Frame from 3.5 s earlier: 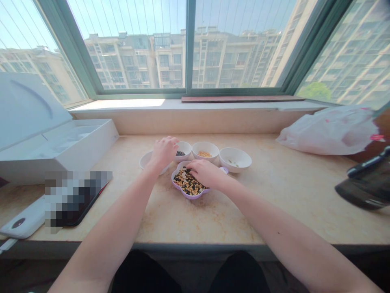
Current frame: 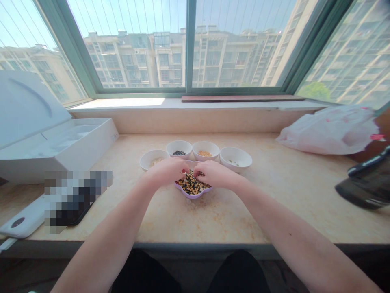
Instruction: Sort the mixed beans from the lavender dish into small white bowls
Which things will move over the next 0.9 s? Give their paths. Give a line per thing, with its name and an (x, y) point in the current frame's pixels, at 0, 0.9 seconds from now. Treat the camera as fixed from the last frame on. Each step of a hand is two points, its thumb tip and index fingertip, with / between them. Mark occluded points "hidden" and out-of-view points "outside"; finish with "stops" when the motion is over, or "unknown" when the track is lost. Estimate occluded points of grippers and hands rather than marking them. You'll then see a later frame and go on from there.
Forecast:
left hand: (182, 176)/(183, 180) (197, 154)/(195, 153)
right hand: (199, 178)/(195, 182) (198, 168)/(196, 172)

